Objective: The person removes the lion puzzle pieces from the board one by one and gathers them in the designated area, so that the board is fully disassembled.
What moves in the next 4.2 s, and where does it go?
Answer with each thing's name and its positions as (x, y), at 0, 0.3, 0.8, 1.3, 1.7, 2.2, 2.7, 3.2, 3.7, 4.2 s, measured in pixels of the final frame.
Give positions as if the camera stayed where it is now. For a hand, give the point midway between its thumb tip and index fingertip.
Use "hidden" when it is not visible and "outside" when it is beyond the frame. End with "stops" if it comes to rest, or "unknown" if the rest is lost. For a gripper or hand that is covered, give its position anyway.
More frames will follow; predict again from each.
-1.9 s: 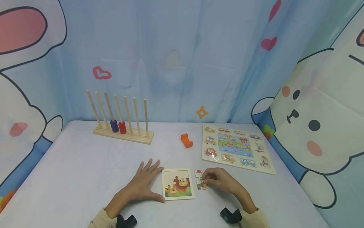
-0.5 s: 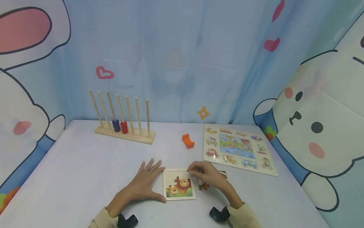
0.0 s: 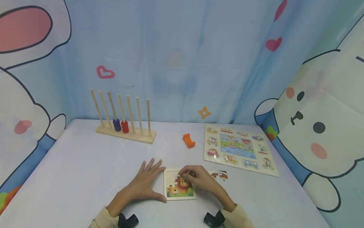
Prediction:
brown lion mane puzzle piece: (179, 182) (179, 181) (180, 181) (180, 181) (180, 181) (178, 181) (179, 180) (194, 177) (208, 174) (217, 183)
right hand: (191, 174) (190, 175) (190, 178) (191, 177) (190, 175) (187, 176) (187, 175) (204, 170) (219, 169) (226, 176)

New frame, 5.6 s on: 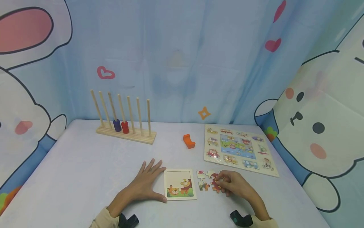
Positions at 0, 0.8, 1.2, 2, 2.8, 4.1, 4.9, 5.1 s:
right hand: (224, 180) (224, 180) (224, 180) (223, 177) (200, 171) (196, 174) (196, 177) (196, 177)

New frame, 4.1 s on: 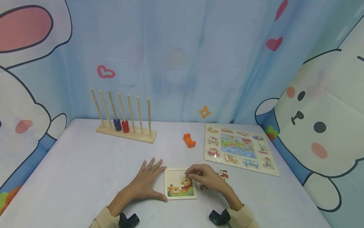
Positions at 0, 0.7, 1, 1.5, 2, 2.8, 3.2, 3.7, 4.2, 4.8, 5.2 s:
lion face puzzle piece: (187, 182) (187, 182) (187, 182) (195, 176) (196, 181) (208, 174) (225, 174) (228, 182) (228, 185) stops
right hand: (197, 173) (197, 177) (197, 176) (205, 169) (205, 172) (218, 168) (234, 169) (238, 176) (236, 178) stops

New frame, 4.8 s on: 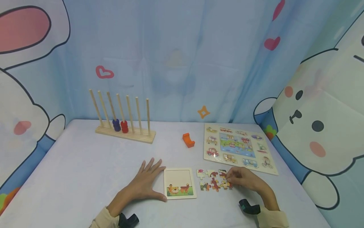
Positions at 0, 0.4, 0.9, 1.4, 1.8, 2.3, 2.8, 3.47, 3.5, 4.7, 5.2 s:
right hand: (234, 177) (234, 176) (232, 170) (199, 170) (186, 180) stops

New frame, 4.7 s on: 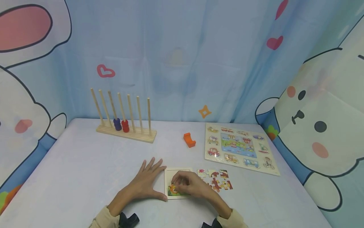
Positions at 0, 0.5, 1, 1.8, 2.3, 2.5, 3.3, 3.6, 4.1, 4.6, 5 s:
lion cub corner puzzle piece: (173, 190) (175, 189) (181, 185) (208, 194) (208, 199) stops
right hand: (184, 183) (186, 181) (192, 176) (218, 185) (218, 191) (218, 191) (218, 190) (210, 183) (193, 180) (193, 182) (192, 183)

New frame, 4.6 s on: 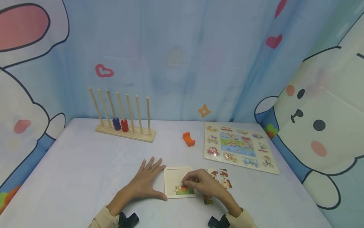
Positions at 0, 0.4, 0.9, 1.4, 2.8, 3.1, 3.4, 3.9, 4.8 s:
lion body and grass puzzle piece: (180, 190) (180, 190) (180, 190) (180, 190) (180, 190) (180, 190) (180, 190) (180, 190) (205, 185)
right hand: (193, 181) (192, 182) (192, 182) (192, 187) (193, 188) (194, 186) (194, 185) (192, 185) (215, 179)

